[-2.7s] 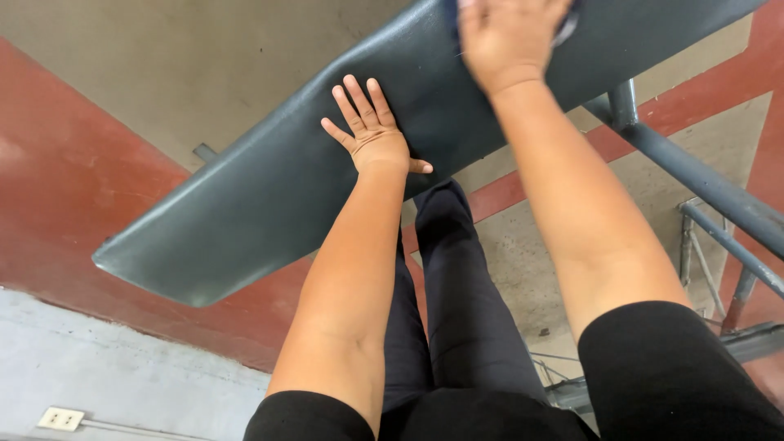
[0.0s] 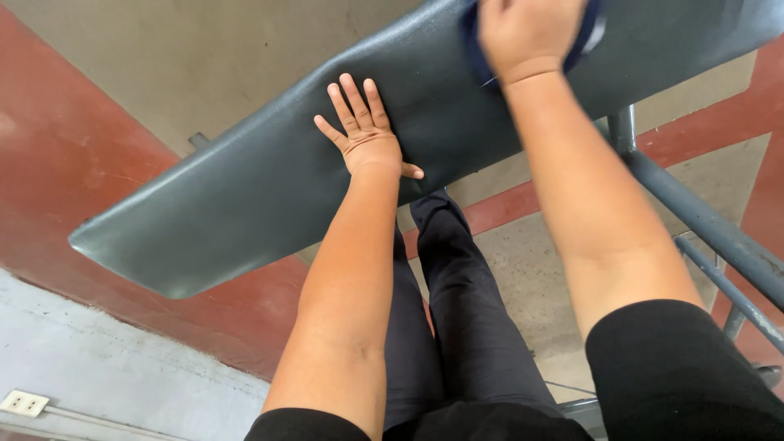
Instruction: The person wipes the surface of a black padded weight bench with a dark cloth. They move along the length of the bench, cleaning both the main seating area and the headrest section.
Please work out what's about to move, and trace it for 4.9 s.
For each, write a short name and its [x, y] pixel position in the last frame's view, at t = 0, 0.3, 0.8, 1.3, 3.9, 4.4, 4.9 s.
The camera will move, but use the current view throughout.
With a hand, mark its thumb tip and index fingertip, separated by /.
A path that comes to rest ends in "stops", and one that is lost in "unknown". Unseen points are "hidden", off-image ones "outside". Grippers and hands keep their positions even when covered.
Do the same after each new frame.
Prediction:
dark navy cloth with white trim: [533, 31] [495, 106] [456, 62] [583, 45] hidden [337, 181] [299, 173]
left hand: [421, 172]/[360, 84] [420, 172]/[361, 85] [418, 171]/[358, 84] [421, 170]/[361, 85] [330, 224]/[245, 189] stops
right hand: outside/[478, 1] [454, 94]/[452, 75] [408, 54]/[420, 6] [555, 9]/outside unknown

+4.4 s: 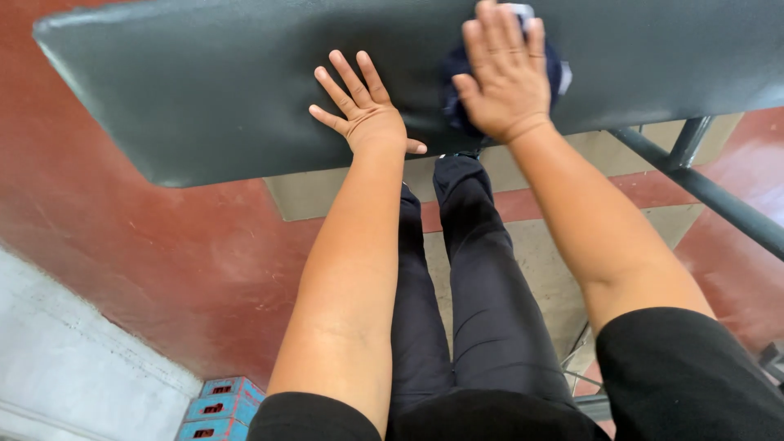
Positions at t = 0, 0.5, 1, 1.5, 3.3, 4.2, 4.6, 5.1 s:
dark navy cloth with white trim: [505, 76] [466, 50] [631, 75] [488, 43] hidden [311, 39] [425, 33] [242, 129]
left hand: [423, 145]/[353, 61] [426, 143]/[354, 62] [425, 143]/[358, 60] [426, 144]/[355, 60] [328, 147]/[243, 69] [326, 149]/[244, 66] [327, 148]/[245, 64] [239, 178]/[151, 150]
right hand: [457, 75]/[470, 19] [418, 51]/outside [620, 60]/[669, 28] [445, 10]/outside unknown

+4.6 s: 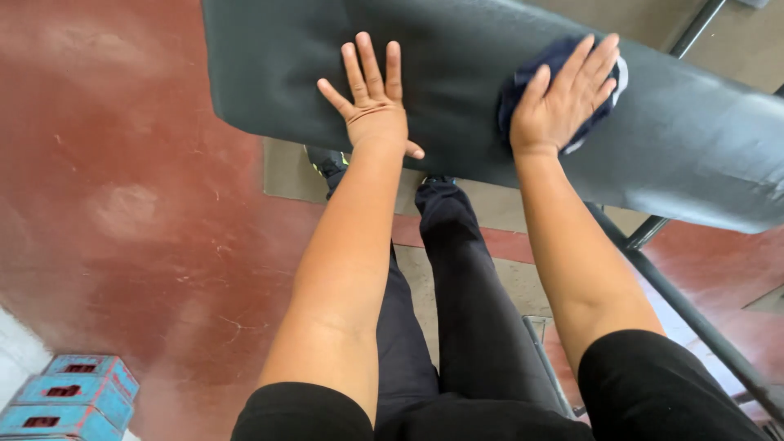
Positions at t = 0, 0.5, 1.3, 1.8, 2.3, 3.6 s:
dark navy cloth with white trim: [561, 94] [353, 103] [249, 102] [326, 18] hidden [308, 130]
left hand: [419, 151]/[387, 44] [341, 152]/[262, 88] [223, 128]/[178, 90] [325, 142]/[243, 79] [338, 137]/[247, 79] [239, 153]/[224, 133]
right hand: [534, 72]/[577, 39] [314, 107]/[328, 58] [213, 129]/[182, 95] [290, 9]/outside unknown

